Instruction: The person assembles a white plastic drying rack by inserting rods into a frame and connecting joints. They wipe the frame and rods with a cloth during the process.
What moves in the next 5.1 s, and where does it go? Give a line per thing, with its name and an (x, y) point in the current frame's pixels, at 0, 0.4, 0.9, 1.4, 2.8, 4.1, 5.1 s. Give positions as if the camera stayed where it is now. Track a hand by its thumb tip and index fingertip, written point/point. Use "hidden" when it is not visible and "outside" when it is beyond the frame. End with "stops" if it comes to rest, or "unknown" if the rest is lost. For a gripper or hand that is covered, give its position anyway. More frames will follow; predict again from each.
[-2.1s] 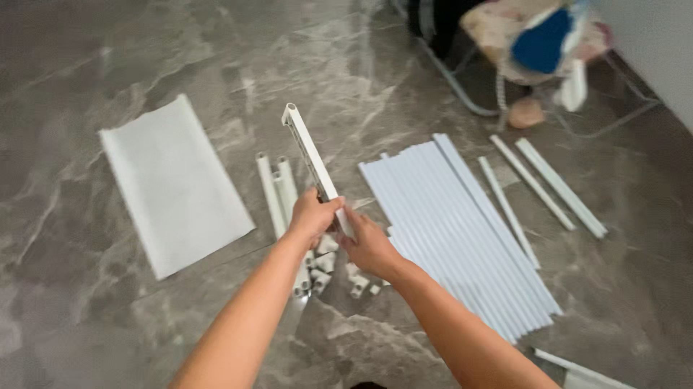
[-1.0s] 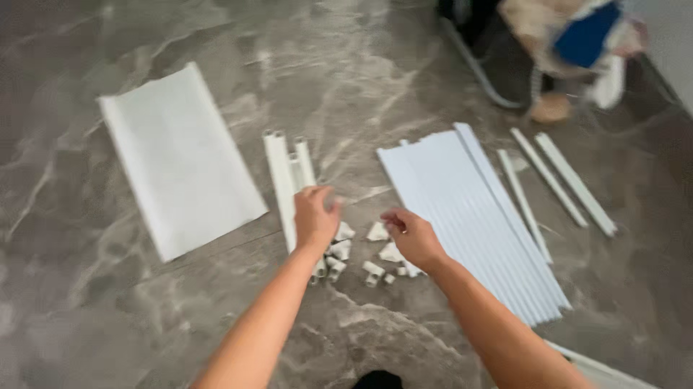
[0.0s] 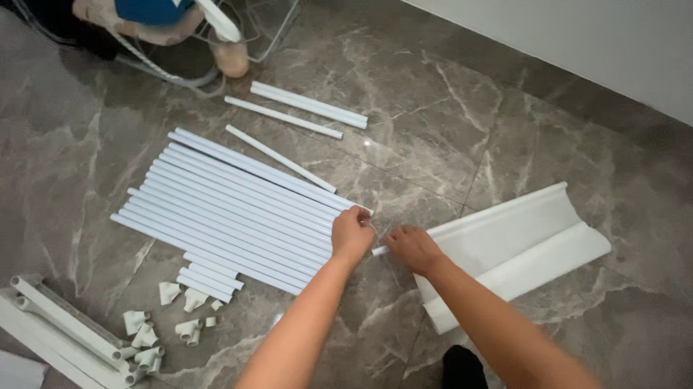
white fabric shelf panel: (514, 254) (468, 249) (440, 251) (470, 250) (476, 242) (450, 159) (450, 159)
long white rod: (468, 218) (474, 180) hidden hidden hidden (301, 174) (286, 186)
left hand: (364, 222)/(366, 213) (445, 216)/(417, 184) (562, 180)/(524, 164) (653, 217)/(617, 185) (393, 196)/(396, 176) (272, 191)/(264, 169) (301, 187)/(292, 165)
right hand: (399, 248)/(390, 242) (451, 172)/(448, 155) outside unknown

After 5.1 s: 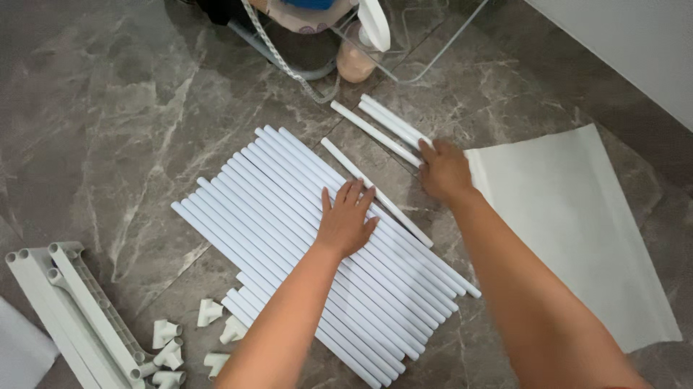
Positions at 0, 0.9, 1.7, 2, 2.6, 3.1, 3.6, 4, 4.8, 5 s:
white fabric shelf panel: (579, 238) (579, 238) (535, 218) (680, 271) (687, 350) (591, 351) (617, 353) stops
short white rod: (403, 125) (403, 201) (405, 242) stops
short white rod: (398, 132) (399, 208) (390, 256) stops
short white rod: (379, 136) (386, 207) (372, 250) stops
short white rod: (377, 192) (395, 229) hidden hidden hidden hidden hidden hidden hidden hidden
left hand: (376, 220)/(372, 189) (400, 259)/(397, 226) (413, 239)/(415, 193) (494, 249)/(480, 140) (575, 328)/(557, 315) (498, 288)/(484, 274) outside outside outside outside
right hand: (424, 166)/(422, 142) (426, 247)/(412, 225) (550, 234)/(547, 213) outside outside outside outside outside outside outside

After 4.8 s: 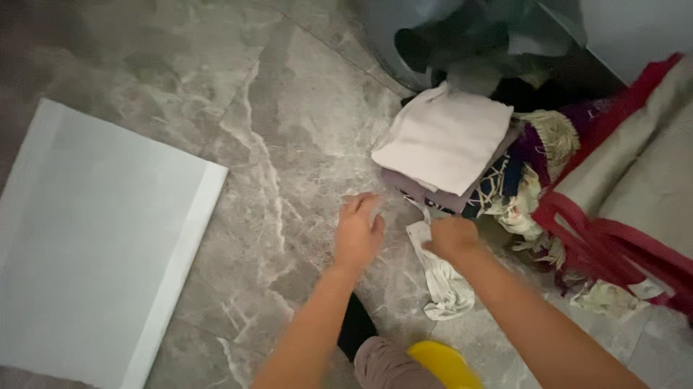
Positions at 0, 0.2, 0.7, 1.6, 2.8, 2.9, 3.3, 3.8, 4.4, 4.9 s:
white fabric shelf panel: (97, 246) (97, 246) (97, 246) (97, 246) (85, 318) (99, 328) (107, 302) stops
cream wiping cloth: (442, 276) (437, 279) (99, 266) (128, 207) outside outside outside outside outside outside
left hand: (378, 221)/(378, 198) (365, 213)/(366, 190) (190, 233)/(211, 219) (167, 367)/(107, 377) outside outside (163, 377)/outside (171, 386)/outside (172, 383)/outside (172, 378)/outside
right hand: (429, 245)/(441, 234) (412, 225)/(412, 216) (193, 214)/(186, 191) (207, 178)/(202, 169) (84, 203)/(22, 195) (80, 219)/(27, 219) (84, 322)/(34, 345) (116, 235)/(87, 228) (113, 269)/(85, 267) (158, 346)/(135, 369)

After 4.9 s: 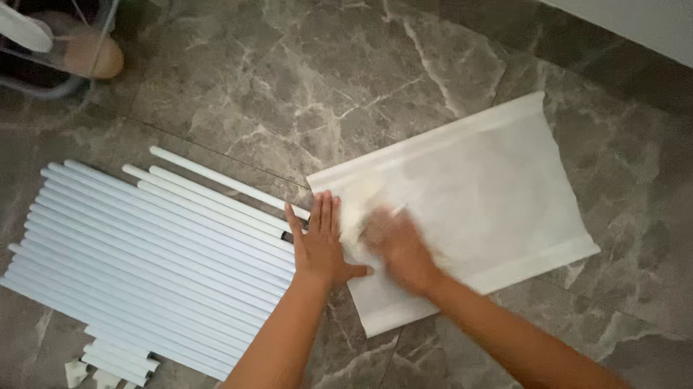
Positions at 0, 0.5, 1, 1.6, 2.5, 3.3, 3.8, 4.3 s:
cream wiping cloth: (365, 211) (383, 203) (495, 200) (386, 212) (324, 185) outside outside outside
left hand: (371, 275)/(336, 207) (370, 276)/(333, 198) (401, 278)/(375, 205) (406, 292)/(391, 224) (314, 280)/(313, 233) outside outside unknown
right hand: (386, 245)/(364, 230) (394, 248)/(380, 229) (484, 242)/(484, 214) (423, 239)/(408, 220) (357, 188)/(330, 164) outside outside outside

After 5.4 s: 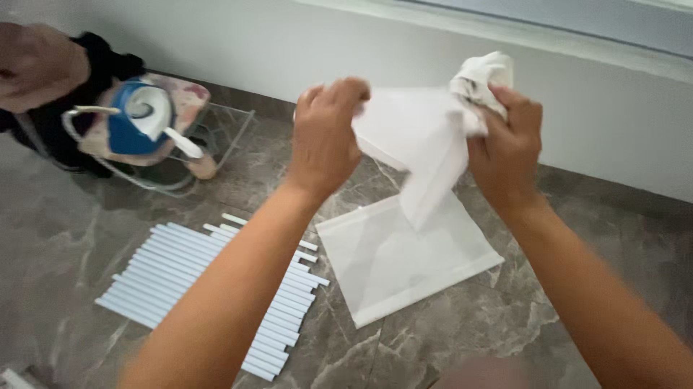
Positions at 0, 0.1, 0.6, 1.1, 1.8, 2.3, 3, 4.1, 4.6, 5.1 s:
white fabric shelf panel: (417, 140) (428, 170) (409, 254) (422, 257) stops
cream wiping cloth: (481, 86) (482, 109) (394, 272) (372, 263) (362, 247) (396, 239) (434, 254) (421, 221) (437, 230) (375, 240)
left hand: (342, 119)/(363, 101) (350, 155)/(361, 139) (333, 279)/(339, 266) (367, 314)/(354, 276) (374, 314)/(361, 277) (363, 297)/(368, 268) (358, 293)/(365, 267) (362, 301)/(369, 269) (363, 310)/(368, 271) (303, 253)/(304, 250)
right hand: (470, 120)/(477, 117) (458, 162)/(468, 144) (400, 304)/(392, 285) (381, 269)/(375, 258) (368, 259)/(353, 247) (402, 261)/(383, 246) (431, 281)/(420, 258) (421, 248)/(409, 227) (435, 248)/(428, 236) (348, 223)/(343, 226)

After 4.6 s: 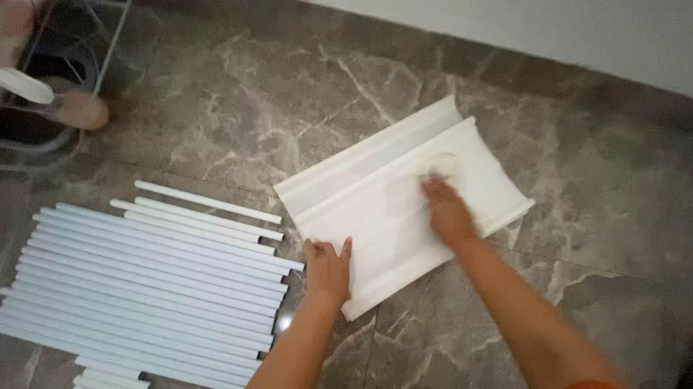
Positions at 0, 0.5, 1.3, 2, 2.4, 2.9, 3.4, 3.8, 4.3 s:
cream wiping cloth: (439, 173) (358, 215) (275, 231) outside hidden (156, 301) (241, 233) (278, 207) (294, 218)
short white rod: (208, 202) (208, 202) (220, 196) (131, 219) outside (194, 230) (163, 209) (222, 176) (231, 188)
left hand: (344, 289)/(347, 239) (248, 244)/(250, 236) (224, 240)/(224, 239) outside/(157, 363) outside (35, 292)/(79, 263) (77, 195)/(112, 197) (187, 228)/(194, 220) (246, 262)/(237, 229)
right hand: (435, 198)/(426, 180) (314, 190)/(306, 193) (258, 237)/(270, 228) (10, 356)/(51, 281) unknown

